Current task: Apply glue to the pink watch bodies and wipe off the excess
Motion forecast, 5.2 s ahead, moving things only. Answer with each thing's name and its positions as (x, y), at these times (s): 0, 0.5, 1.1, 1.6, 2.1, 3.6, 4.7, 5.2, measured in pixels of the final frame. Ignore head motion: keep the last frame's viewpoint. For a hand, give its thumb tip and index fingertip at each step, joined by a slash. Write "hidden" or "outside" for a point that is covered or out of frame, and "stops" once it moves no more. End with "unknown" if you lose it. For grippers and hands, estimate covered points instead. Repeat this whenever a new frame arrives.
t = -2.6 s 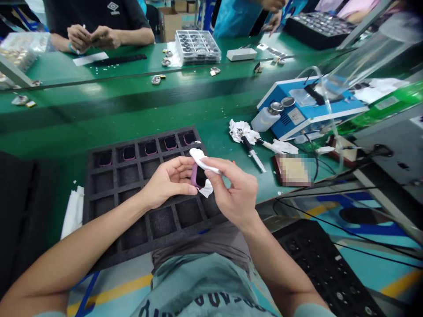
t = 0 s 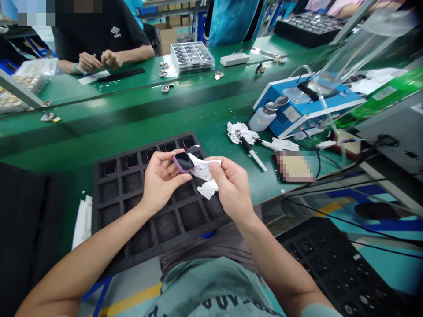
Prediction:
pink watch body: (184, 163) (186, 164) (183, 165) (179, 166) (186, 165) (192, 173) (202, 179) (203, 184)
large folded white wipe: (202, 167) (212, 161) (202, 168) (200, 170) (244, 149) (215, 155) stops
small crumpled white wipe: (208, 189) (208, 189) (208, 189) (208, 189) (208, 189) (265, 105) (197, 190) (205, 167)
left hand: (193, 177)/(172, 159) (194, 176)/(176, 161) (195, 180)/(173, 162) (190, 176)/(176, 161) (188, 169)/(182, 159) (198, 188)/(192, 165) (205, 199)/(207, 172) (207, 202)/(208, 174)
right hand: (208, 161)/(202, 166) (227, 153)/(219, 153) (212, 165)/(205, 162) (207, 166)/(200, 163) (257, 143)/(248, 140) (269, 106)/(267, 109) (207, 176)/(202, 180) (212, 170)/(209, 173)

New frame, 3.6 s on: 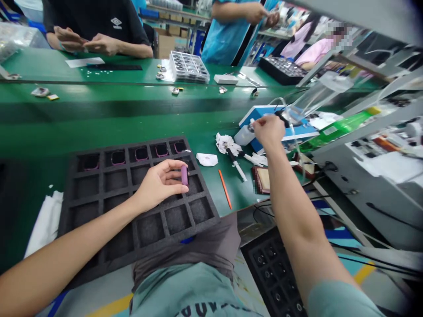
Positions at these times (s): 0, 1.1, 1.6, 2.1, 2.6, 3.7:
pink watch body: (184, 177) (193, 184) (193, 189) stops
small crumpled white wipe: (252, 125) (187, 192) (195, 174) (198, 182) (201, 178) (188, 180)
left hand: (189, 192)/(185, 168) (194, 203)/(197, 178) (195, 206)/(198, 180) (194, 207)/(199, 181) (193, 206)/(198, 180) (195, 206)/(197, 184)
right hand: (255, 126)/(252, 128) (198, 181)/(193, 185) (202, 176)/(200, 179) (205, 178)/(202, 181) (208, 176)/(206, 178) (197, 179)/(195, 182)

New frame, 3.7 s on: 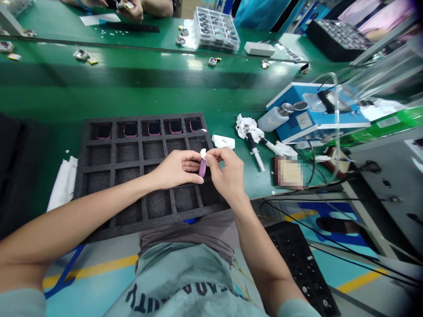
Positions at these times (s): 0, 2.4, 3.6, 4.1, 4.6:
pink watch body: (202, 168) (203, 172) (206, 168) (204, 163) (202, 158)
small crumpled white wipe: (204, 154) (208, 150) (212, 156) (205, 167) (214, 172)
left hand: (205, 186)/(209, 163) (211, 193)/(213, 166) (207, 183)/(214, 160) (209, 181)/(203, 158) (209, 176)/(202, 151)
right hand: (210, 158)/(207, 162) (199, 149)/(202, 151) (213, 151)/(211, 157) (203, 161)/(202, 163) (218, 168)/(215, 172)

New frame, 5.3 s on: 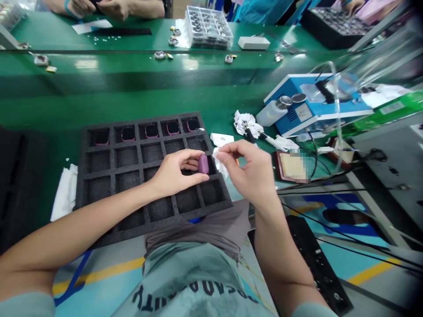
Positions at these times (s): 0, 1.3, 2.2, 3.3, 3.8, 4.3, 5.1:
pink watch body: (204, 165) (202, 161) (203, 156) (199, 146) (199, 149) (199, 151) (207, 163)
small crumpled white wipe: (219, 162) (211, 166) (216, 161) (220, 152) (218, 155) (219, 162) (221, 149)
left hand: (208, 181)/(205, 158) (207, 174)/(206, 156) (207, 163)/(201, 150) (197, 145)/(202, 146) unknown
right hand: (220, 152)/(218, 154) (211, 159)/(210, 160) (221, 156)/(218, 161) (222, 149)/(218, 155) (213, 142)/(215, 149) (218, 152)/(216, 155) (223, 142)/(220, 144)

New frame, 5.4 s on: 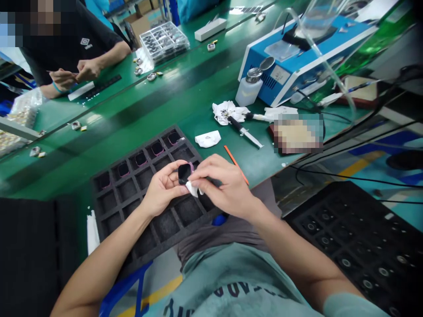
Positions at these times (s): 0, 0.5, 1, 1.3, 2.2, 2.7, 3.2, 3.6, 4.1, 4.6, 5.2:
pink watch body: (186, 173) (184, 176) (190, 178) (196, 181) (190, 182) (188, 181) (185, 181) (182, 174) (181, 178) (179, 178) (179, 182)
small crumpled white wipe: (193, 188) (203, 164) (205, 173) (209, 179) (206, 175) (207, 179) (210, 180) (258, 77) (252, 85) (192, 173) (176, 170)
left hand: (190, 190)/(185, 163) (184, 191)/(188, 165) (195, 194)/(188, 166) (195, 189)/(197, 174) (190, 190)/(196, 175) (193, 189)/(190, 171) (192, 188)/(187, 169) (192, 187)/(183, 164) (191, 189)/(184, 165) (191, 189)/(184, 165) (193, 191)/(189, 170)
right hand: (196, 174)/(191, 177) (202, 156)/(201, 158) (204, 164)/(203, 166) (209, 172)/(208, 175) (206, 169)/(204, 173) (212, 171)/(211, 175) (208, 171)/(207, 175) (255, 75)/(253, 77) (247, 80)/(250, 83) (190, 163)/(190, 167) (181, 168)/(183, 173)

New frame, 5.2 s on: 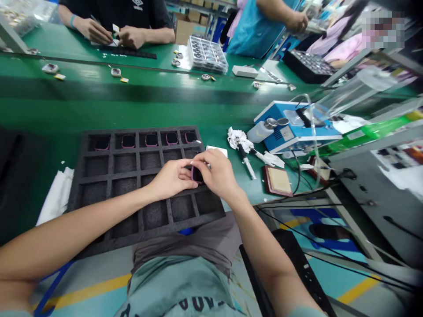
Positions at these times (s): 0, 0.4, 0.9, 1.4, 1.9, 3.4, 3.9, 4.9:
pink watch body: (196, 174) (195, 177) (198, 173) (199, 174) (202, 171) (204, 159) hidden hidden
small crumpled white wipe: (192, 163) (191, 168) (201, 169) (210, 167) (216, 168) (261, 170) (264, 169) (258, 176)
left hand: (201, 189)/(202, 169) (202, 189)/(202, 169) (201, 189)/(201, 168) (199, 187)/(200, 166) (200, 185)/(200, 164) (252, 130)/(256, 119) (279, 129)/(274, 120) (285, 108)/(273, 111)
right hand: (198, 163)/(196, 169) (198, 164)/(196, 170) (201, 164)/(200, 170) (207, 163)/(206, 167) (215, 159)/(213, 164) (269, 164)/(260, 166) (273, 164)/(261, 166) (269, 168)/(255, 170)

